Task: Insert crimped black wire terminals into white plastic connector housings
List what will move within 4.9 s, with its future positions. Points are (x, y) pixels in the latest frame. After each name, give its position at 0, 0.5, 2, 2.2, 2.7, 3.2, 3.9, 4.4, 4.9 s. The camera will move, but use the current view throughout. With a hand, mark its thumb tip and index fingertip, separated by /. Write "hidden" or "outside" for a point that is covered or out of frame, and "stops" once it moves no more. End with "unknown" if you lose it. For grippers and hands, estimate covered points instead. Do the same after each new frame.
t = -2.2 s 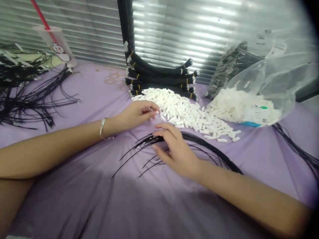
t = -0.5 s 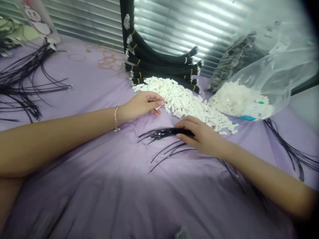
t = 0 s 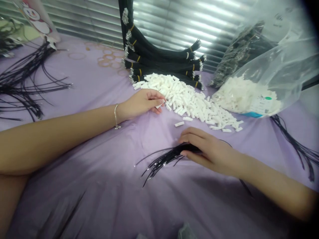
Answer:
white plastic connector housing: (159, 106) (161, 107) (151, 115) (149, 116) (150, 118) stops
loose bunch of black wires: (187, 149) (173, 157) (178, 150) stops
left hand: (165, 103)/(167, 103) (166, 105)/(169, 104) (154, 119)/(155, 115) (154, 120)/(155, 117) (151, 119)/(156, 115) (153, 122)/(155, 118) (153, 124)/(157, 119) (153, 124)/(156, 120) (154, 122)/(158, 120)
right hand: (184, 154)/(178, 147) (163, 156)/(164, 159) (160, 128)/(160, 131) (160, 127)/(159, 131) (161, 127)/(164, 132) (160, 129)/(162, 134) (159, 128)/(159, 133) (157, 128)/(155, 131) (159, 128)/(157, 128)

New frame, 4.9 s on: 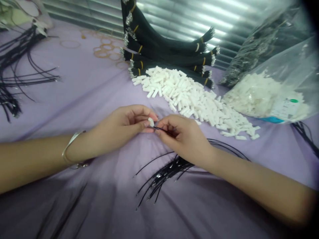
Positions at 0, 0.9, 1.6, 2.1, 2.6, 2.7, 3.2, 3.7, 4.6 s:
black crimped wire: (161, 130) hidden hidden (168, 135) (163, 132) stops
black crimped wire: hidden hidden hidden (169, 131) (163, 128) stops
left hand: (155, 126)/(160, 122) (157, 131)/(161, 126) (159, 132)/(161, 127) (158, 127)/(163, 120) stops

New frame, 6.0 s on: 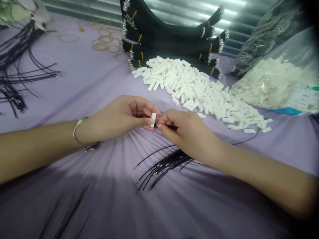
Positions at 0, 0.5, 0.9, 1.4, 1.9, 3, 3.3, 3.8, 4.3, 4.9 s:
black crimped wire: hidden (164, 129) (166, 130) (166, 130) (170, 134) (167, 133) (168, 133) (168, 135) (167, 134) (165, 135)
black crimped wire: (158, 123) (167, 126) (168, 126) (168, 126) (171, 127) (167, 129) stops
right hand: (162, 126)/(162, 130) (172, 163)/(176, 171) (183, 161)/(182, 171) (184, 160)/(182, 170) (158, 184)/(160, 188) (165, 119)/(165, 126) (165, 120)/(164, 125) (165, 120)/(165, 126) (165, 121)/(166, 127) (163, 122)/(163, 129)

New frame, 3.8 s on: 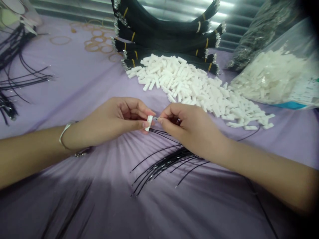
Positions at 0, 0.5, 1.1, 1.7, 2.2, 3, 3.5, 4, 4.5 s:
black crimped wire: (157, 119) (157, 119) (156, 121) (163, 121) (162, 119) (159, 121) (163, 123) (167, 124) (164, 122)
black crimped wire: hidden hidden hidden hidden hidden (160, 119) (157, 122) (167, 122) (165, 120)
right hand: (161, 121)/(162, 127) (161, 121)/(162, 127) (159, 123)/(160, 129) (167, 117)/(166, 107) (170, 129)/(172, 133) (166, 123)/(168, 128) (163, 125)/(163, 130) (182, 169)/(185, 176) (178, 155)/(182, 160)

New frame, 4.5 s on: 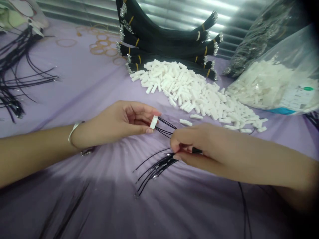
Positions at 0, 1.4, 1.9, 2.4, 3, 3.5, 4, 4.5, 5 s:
white plastic connector housing: (154, 122) (153, 131) (153, 131) (153, 133) (153, 132) stops
black crimped wire: (166, 123) (162, 126) (160, 127) (160, 128) (160, 127) (159, 127) stops
black crimped wire: (167, 121) (162, 124) (160, 125) (160, 126) (160, 125) (159, 125) stops
black crimped wire: (175, 154) (162, 138) (160, 137) (160, 139) (160, 138) stops
left hand: (154, 130)/(162, 118) (161, 134)/(159, 133) (162, 137)/(158, 133) (162, 136)/(158, 135) (160, 135)/(157, 133) (159, 133)/(158, 133) stops
right hand: (180, 154)/(182, 159) (170, 138)/(172, 145) (165, 138)/(167, 145) (166, 139)/(170, 147) (168, 139)/(169, 146) (166, 138)/(166, 145) stops

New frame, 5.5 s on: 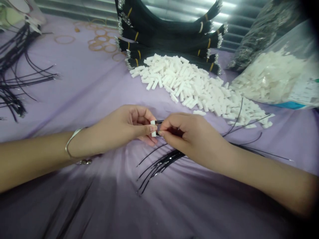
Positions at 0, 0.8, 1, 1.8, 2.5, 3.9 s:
white plastic connector housing: (154, 128) (153, 128) (153, 128) (153, 127) (153, 126) (149, 122)
black crimped wire: (159, 123) (160, 123) (162, 122) (164, 122) (164, 122) (163, 118)
black crimped wire: (159, 121) (160, 121) (162, 120) (164, 119) (164, 120) (163, 116)
black crimped wire: (159, 134) (161, 133) (161, 133) (162, 131) (162, 131) (163, 127)
black crimped wire: hidden hidden hidden hidden (168, 146) (169, 120)
left hand: (162, 131)/(159, 129) (162, 130)/(156, 128) (161, 130)/(156, 128) (160, 127)/(156, 125) (160, 128)/(157, 126) (156, 121)/(156, 120)
right hand: (165, 134)/(165, 139) (170, 137)/(168, 125) (171, 138)/(171, 127) (172, 150)/(171, 155) (171, 146)/(171, 150) (180, 123)/(202, 137)

